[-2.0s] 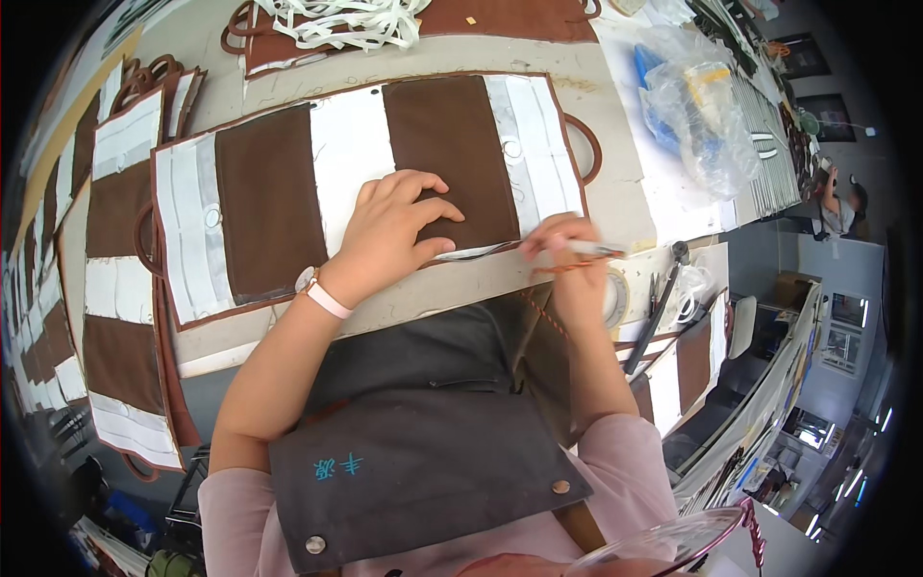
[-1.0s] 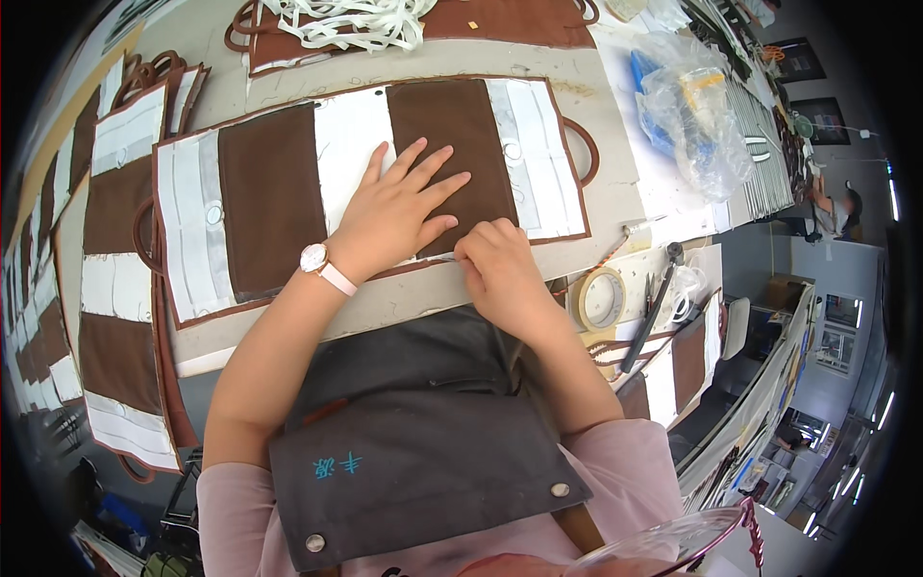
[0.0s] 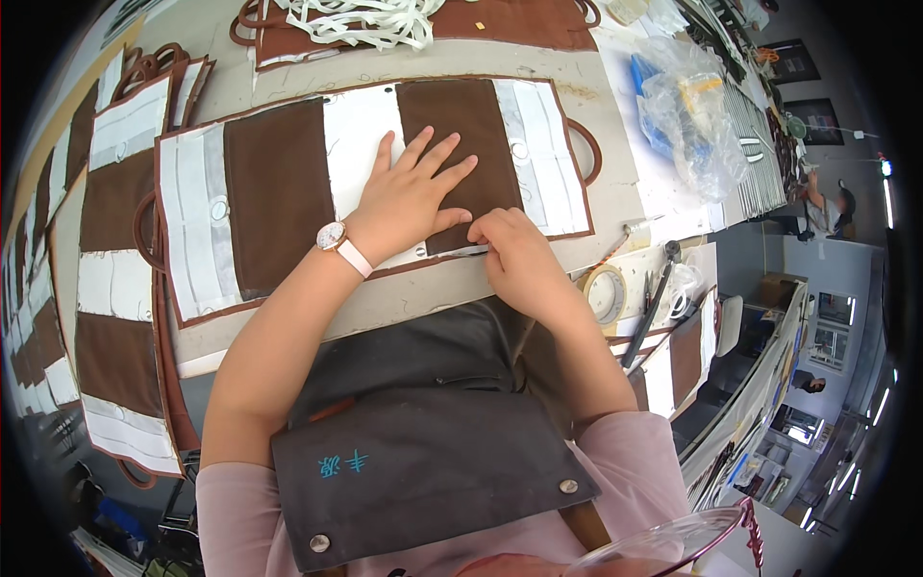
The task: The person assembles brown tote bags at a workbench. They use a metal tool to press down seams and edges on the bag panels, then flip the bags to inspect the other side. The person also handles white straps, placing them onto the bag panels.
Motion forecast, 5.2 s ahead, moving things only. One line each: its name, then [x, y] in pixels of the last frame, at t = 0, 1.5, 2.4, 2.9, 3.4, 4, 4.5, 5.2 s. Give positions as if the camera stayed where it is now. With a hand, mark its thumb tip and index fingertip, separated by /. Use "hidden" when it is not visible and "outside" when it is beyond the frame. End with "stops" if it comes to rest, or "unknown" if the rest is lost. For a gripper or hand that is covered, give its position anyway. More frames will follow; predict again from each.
right hand: [493, 252]/[477, 244] [478, 267]/[455, 239] [483, 247]/[492, 244] [487, 245]/[489, 241] [492, 261]/[486, 249] [486, 248]/[485, 245] [486, 243]/[482, 244] [470, 246]/[479, 242]

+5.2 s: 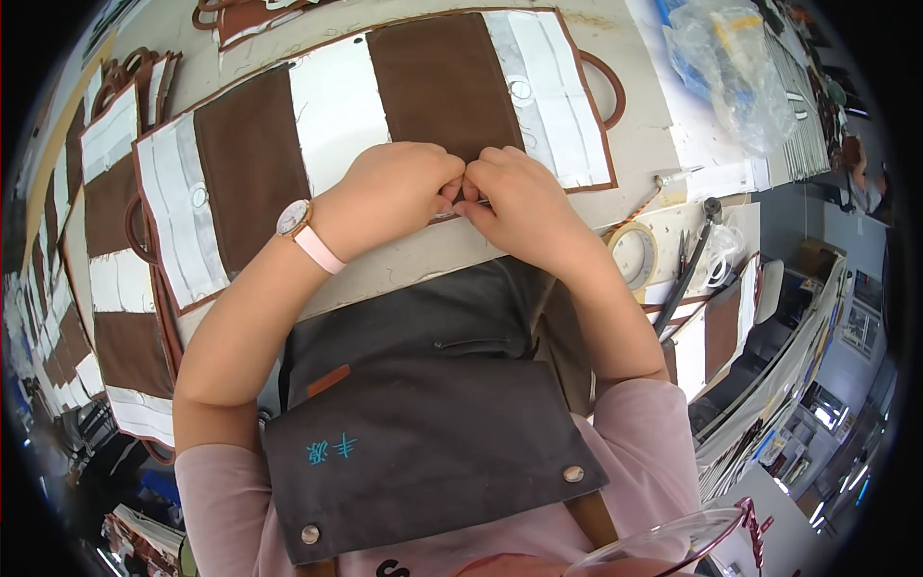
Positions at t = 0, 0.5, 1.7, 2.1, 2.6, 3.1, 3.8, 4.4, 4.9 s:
brown and white tote bag panel: [346, 137] [346, 137] [345, 137] [342, 138] [343, 137] [344, 135] [346, 153] [347, 159] [344, 180]
left hand: [442, 201]/[439, 196] [435, 252]/[453, 216] [449, 258]/[483, 214] [449, 256]/[472, 217] [433, 233]/[436, 200] [461, 210]/[462, 198] [468, 241]/[468, 228] [468, 245]/[467, 235] [455, 285]/[462, 269]
right hand: [469, 202]/[478, 197] [465, 202]/[479, 199] [519, 199]/[520, 186] [511, 204]/[512, 193] [549, 208]/[536, 171] [517, 208]/[510, 180] [500, 237]/[497, 220] [501, 244]/[493, 231] [503, 287]/[488, 268]

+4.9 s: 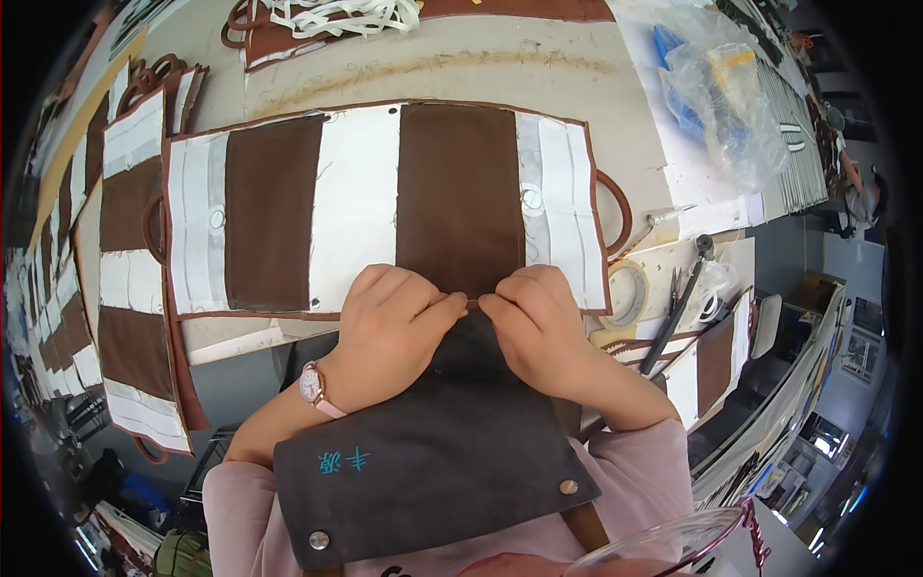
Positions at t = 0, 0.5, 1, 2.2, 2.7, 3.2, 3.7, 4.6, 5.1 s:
brown and white tote bag panel: [356, 209] [354, 220] [351, 228] [352, 230] [351, 208] [405, 166] [400, 232] [406, 256] [401, 248]
left hand: [453, 314]/[460, 299] [441, 330]/[446, 321] [425, 348]/[436, 338] [411, 353]/[428, 349] [394, 317]/[410, 302] [134, 269]/[132, 238] [258, 201]/[261, 170] [434, 244]/[434, 178] [185, 316]/[174, 284]
right hand: [498, 317]/[484, 299] [476, 335]/[473, 322] [470, 362]/[467, 355] [472, 365]/[465, 360] [562, 312]/[556, 273] [784, 193]/[757, 181] [578, 127]/[590, 126] [457, 182]/[481, 132] [577, 174]/[610, 150]

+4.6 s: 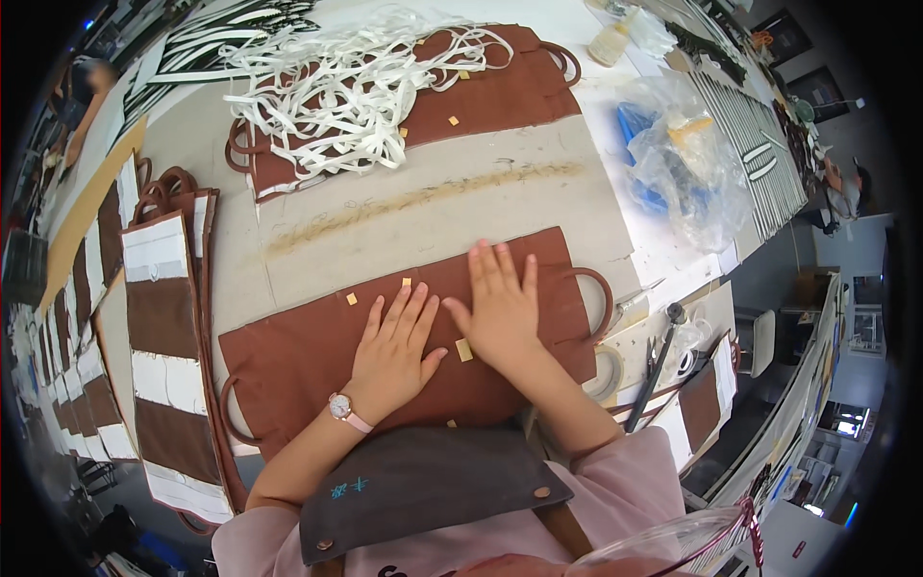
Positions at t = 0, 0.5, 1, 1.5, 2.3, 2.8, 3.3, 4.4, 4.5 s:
brown and white tote bag panel: [414, 355] [409, 348] [412, 337] [422, 337] [429, 352] [428, 353] [431, 351] [421, 346] [422, 347]
left hand: [438, 352]/[433, 299] [225, 412]/[213, 385] [231, 390]/[222, 378] [229, 420]/[220, 406] [337, 368]/[301, 327] [343, 357]/[321, 311] [336, 354]/[310, 308] [458, 257]/[454, 260] [453, 259]/[449, 260]
right hand: [453, 297]/[470, 251] [556, 272]/[585, 243] [613, 260]/[616, 254] [649, 267]/[651, 250] [629, 270]/[627, 250] [624, 271]/[624, 247] [546, 239]/[547, 212] [536, 231]/[533, 224] [535, 229]/[531, 224]

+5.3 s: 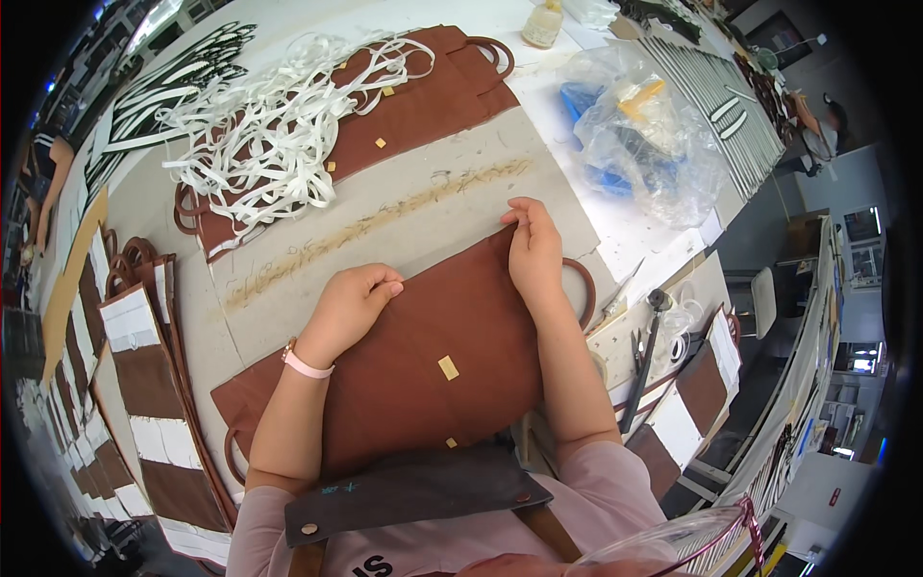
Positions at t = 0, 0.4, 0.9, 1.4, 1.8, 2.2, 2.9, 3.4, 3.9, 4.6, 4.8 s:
brown and white tote bag panel: [392, 372] [392, 372] [392, 374] [393, 373] [398, 403] [428, 425] [431, 521] [407, 527] [398, 512] [307, 367] [308, 372]
left hand: [398, 287]/[395, 288] [397, 288]/[395, 290] [419, 283]/[422, 262] [417, 284]/[427, 271] [442, 369]/[452, 356] [437, 406]/[450, 408] [402, 511]/[411, 539] [380, 515]/[387, 534] [308, 489]/[300, 471] [285, 450]/[287, 416] [297, 458]/[298, 417]
right hand: [523, 218]/[509, 205] [480, 249]/[468, 233] [467, 261]/[457, 253] [463, 267]/[452, 262] [530, 306]/[524, 300] [580, 399]/[572, 417] [570, 501]/[563, 524] [564, 509]/[554, 535] [598, 463]/[600, 488] [490, 358]/[472, 344] [517, 358]/[494, 343]

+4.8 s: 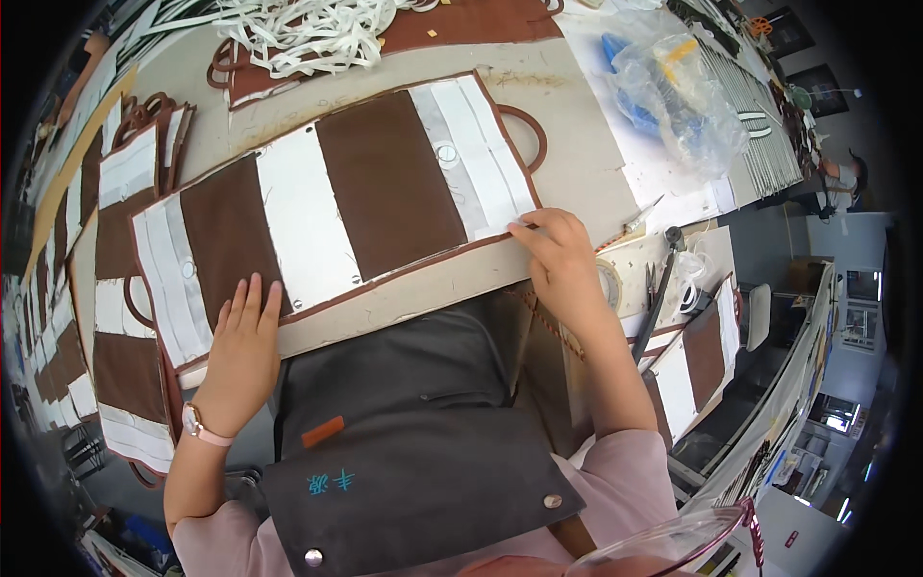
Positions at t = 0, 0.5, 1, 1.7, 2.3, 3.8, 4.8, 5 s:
brown and white tote bag panel: [306, 219] [301, 206] [300, 197] [298, 200] [298, 203] [305, 209] stops
left hand: [264, 337]/[277, 282] [399, 287]/[431, 247] [410, 267]/[443, 231] [421, 256]/[454, 231] [404, 259]/[437, 232] [438, 253]/[467, 168] stops
right hand: [535, 251]/[514, 226] [508, 241]/[496, 220] [535, 214]/[541, 179] [532, 204]/[523, 172] [533, 203]/[523, 174] [466, 264]/[456, 249] stops

